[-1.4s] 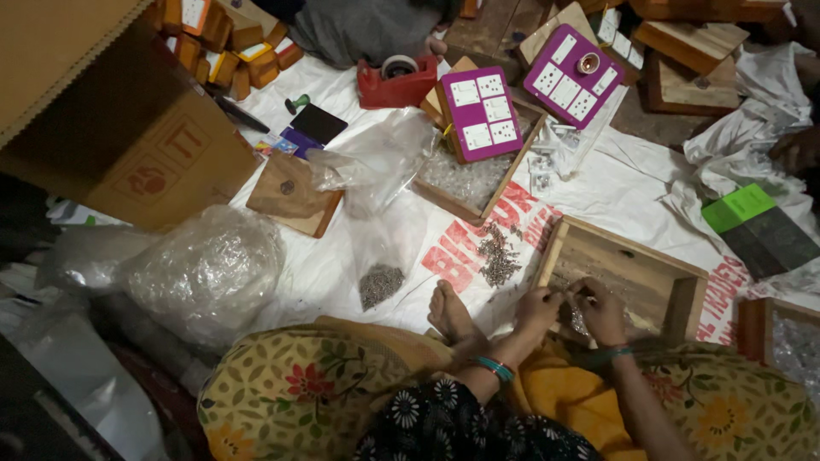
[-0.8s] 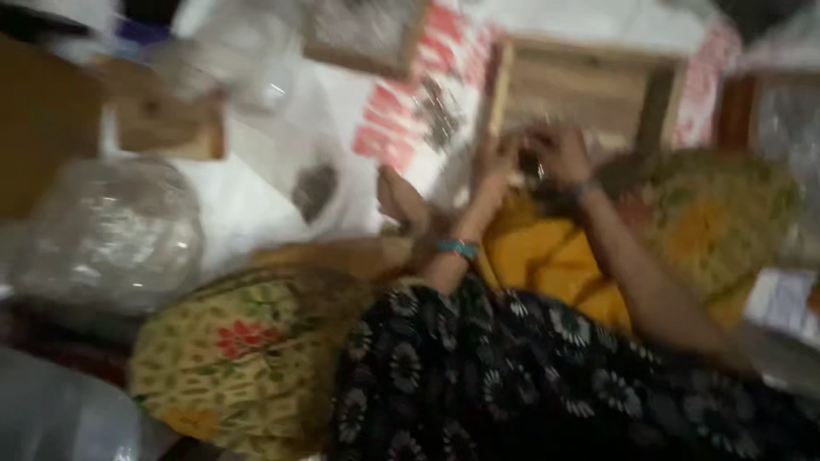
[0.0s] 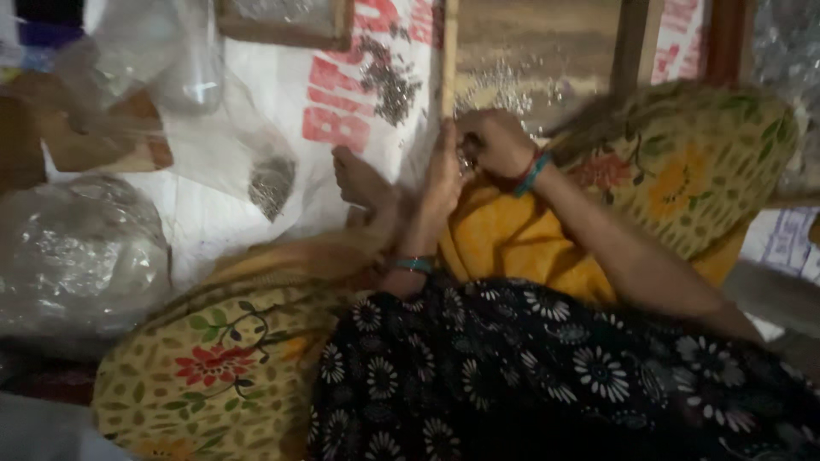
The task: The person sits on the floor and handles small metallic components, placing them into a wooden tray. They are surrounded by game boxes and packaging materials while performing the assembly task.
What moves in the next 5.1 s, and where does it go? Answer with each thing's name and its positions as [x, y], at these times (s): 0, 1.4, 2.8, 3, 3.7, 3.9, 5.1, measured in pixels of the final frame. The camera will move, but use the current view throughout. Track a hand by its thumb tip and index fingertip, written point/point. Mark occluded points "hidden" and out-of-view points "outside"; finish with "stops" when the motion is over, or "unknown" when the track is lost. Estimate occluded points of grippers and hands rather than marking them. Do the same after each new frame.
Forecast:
small clear plastic packet of metal parts: [466, 159] [496, 118] [488, 130] [491, 130] [500, 111] [501, 112] [479, 115]
left hand: [445, 122]/[464, 129] [486, 97]/[478, 93] [462, 88]/[481, 107] [471, 90]/[486, 100] [479, 79]/[481, 87] [478, 70]/[476, 86] [476, 81]/[487, 91]
right hand: [465, 146]/[451, 132] [498, 98]/[488, 78] [486, 106]/[484, 100] [488, 104]/[486, 98] [504, 88]/[494, 73] [501, 83]/[495, 72] [480, 91]/[480, 85]

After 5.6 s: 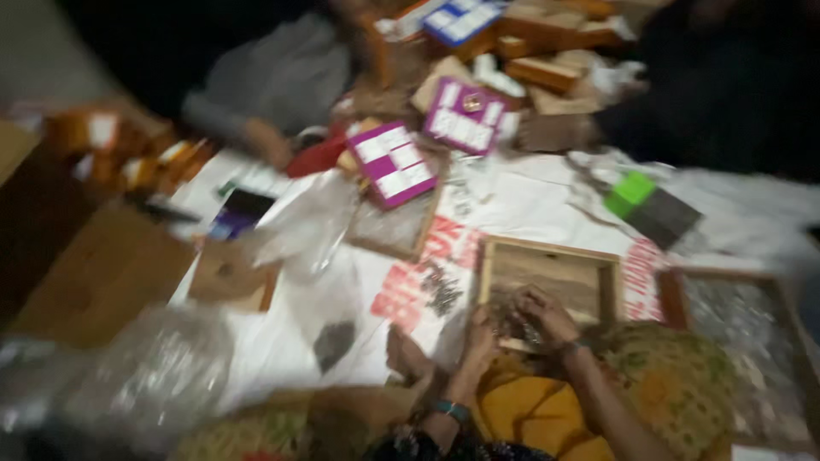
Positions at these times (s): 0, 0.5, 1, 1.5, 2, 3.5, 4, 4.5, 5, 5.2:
small clear plastic packet of metal parts: [516, 323] [505, 330] [520, 332] [518, 327] [517, 327] [514, 326] [504, 339] [512, 332] [520, 323] [518, 324]
left hand: [500, 308]/[507, 296] [492, 308]/[497, 288] [510, 308]/[512, 317] [506, 298]/[508, 310] [505, 291]/[510, 305] [502, 302]/[509, 312] [486, 301]/[493, 309] [498, 308]/[506, 312] [510, 305]/[510, 307] [507, 302]/[508, 309]
right hand: [516, 304]/[512, 299] [503, 326]/[500, 325] [516, 314]/[513, 312] [510, 307]/[509, 309] [512, 311]/[509, 305] [506, 313]/[503, 311] [498, 336]/[492, 324] [507, 317]/[506, 312] [511, 312]/[510, 305] [514, 311]/[506, 299]

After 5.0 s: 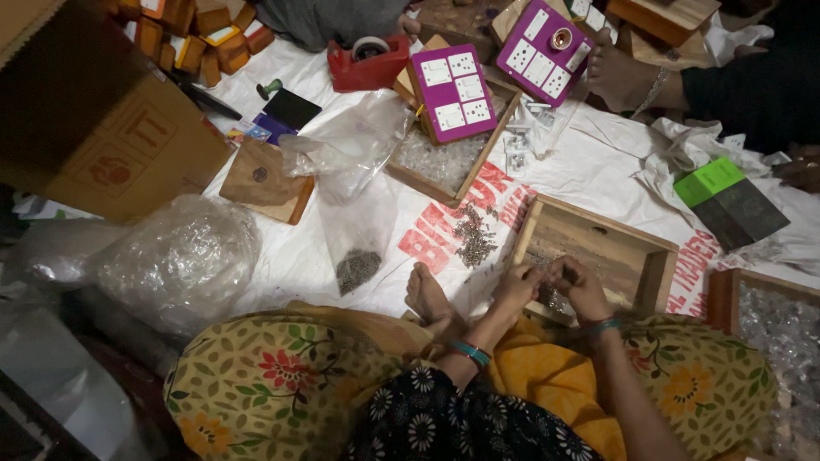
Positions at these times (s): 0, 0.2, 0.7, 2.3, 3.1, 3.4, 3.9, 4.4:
small clear plastic packet of metal parts: [551, 291] [549, 291] [560, 285] [540, 293] [551, 288] [558, 291] [510, 289] [511, 296]
left hand: [545, 270]/[544, 273] [544, 267]/[541, 274] [542, 261]/[541, 265] [523, 273]/[529, 270] [469, 178]/[467, 183] [444, 117]/[443, 126] [500, 267]/[512, 266] [513, 262]/[525, 269]
right hand: [545, 277]/[545, 270] [548, 277]/[543, 264] [567, 271]/[563, 259] [540, 279]/[537, 276] [560, 272]/[561, 269] [565, 269]/[567, 265] [514, 295]/[512, 285] [519, 286]/[520, 282]

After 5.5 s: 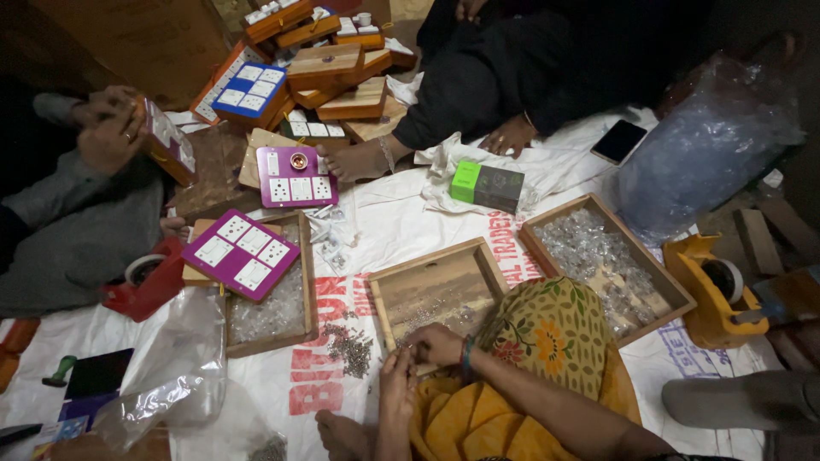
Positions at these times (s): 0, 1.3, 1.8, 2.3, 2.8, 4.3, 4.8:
small clear plastic packet of metal parts: [411, 361] [416, 344] [414, 352] [411, 350] [408, 366] [409, 354] [412, 363]
left hand: [406, 347]/[410, 347] [408, 328]/[410, 328] [407, 338]/[409, 339] [404, 352]/[403, 337] [368, 357]/[372, 349] [400, 343]/[406, 346] [403, 344]/[409, 347]
right hand: [419, 350]/[403, 346] [407, 332]/[409, 330] [410, 340]/[405, 338] [409, 333]/[404, 333] [412, 363]/[404, 361] [403, 345]/[399, 342] [416, 350]/[403, 344]

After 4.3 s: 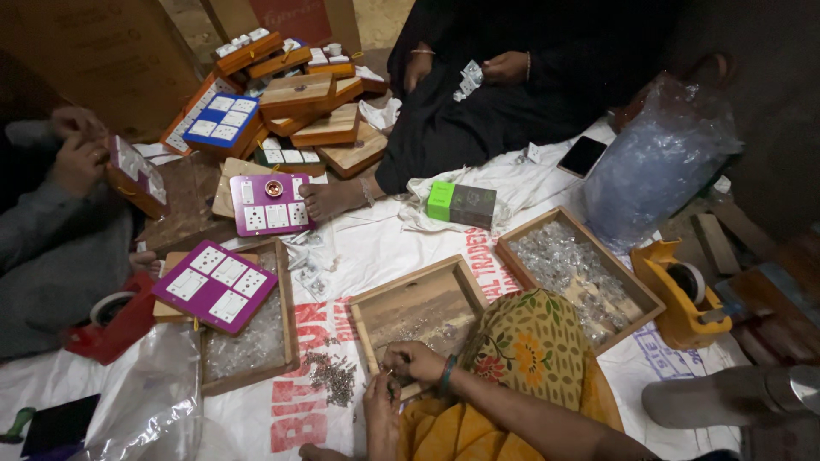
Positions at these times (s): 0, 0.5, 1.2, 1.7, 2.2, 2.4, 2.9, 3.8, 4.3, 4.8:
small clear plastic packet of metal parts: [393, 378] [397, 386] [397, 375] [392, 383] [392, 386] [393, 381] [395, 392] [396, 382] [401, 374] [405, 366]
left hand: [384, 367]/[390, 369] [387, 367]/[393, 371] [387, 367]/[395, 370] [387, 375]/[387, 361] [384, 373]/[384, 362] [388, 370]/[379, 355] [369, 370]/[373, 362] [388, 370]/[393, 369] [391, 359]/[399, 360] [380, 352]/[389, 357]
right hand: [386, 369]/[383, 366] [401, 373]/[387, 368] [393, 366]/[390, 366] [392, 378]/[383, 372] [390, 390]/[382, 385] [392, 377]/[384, 380] [390, 385]/[388, 387] [394, 366]/[387, 366] [398, 377]/[387, 367] [406, 350]/[392, 341]

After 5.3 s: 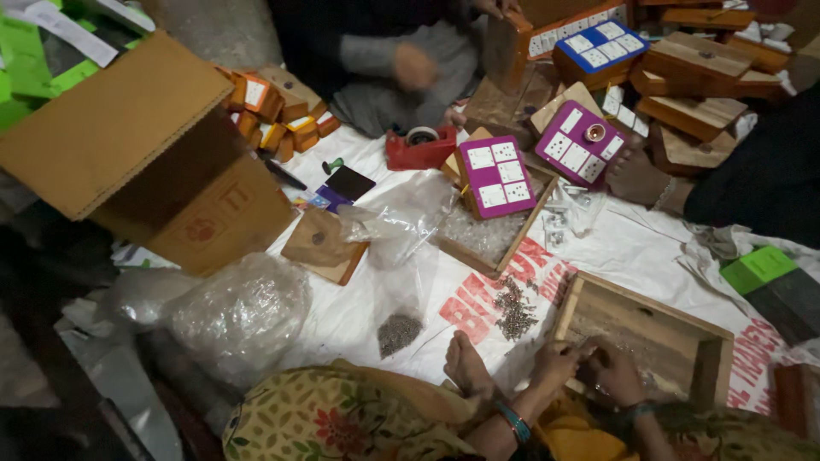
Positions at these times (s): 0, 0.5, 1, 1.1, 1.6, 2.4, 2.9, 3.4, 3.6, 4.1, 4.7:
left hand: [591, 337]/[590, 344] [588, 336]/[590, 344] [588, 334]/[590, 341] [589, 334]/[591, 341] [575, 331]/[587, 340] [585, 336]/[595, 347] [602, 349]/[601, 361] [590, 342]/[594, 351] [587, 341]/[592, 352] [591, 333]/[596, 339] [593, 335]/[590, 346]
right hand: [588, 354]/[584, 342] [587, 360]/[579, 342] [588, 353]/[580, 339] [592, 347]/[586, 334] [602, 343]/[596, 337] [581, 356]/[580, 351] [588, 351]/[583, 350] [586, 349]/[580, 348] [580, 365]/[570, 359] [605, 341]/[599, 331] [597, 345]/[594, 335]

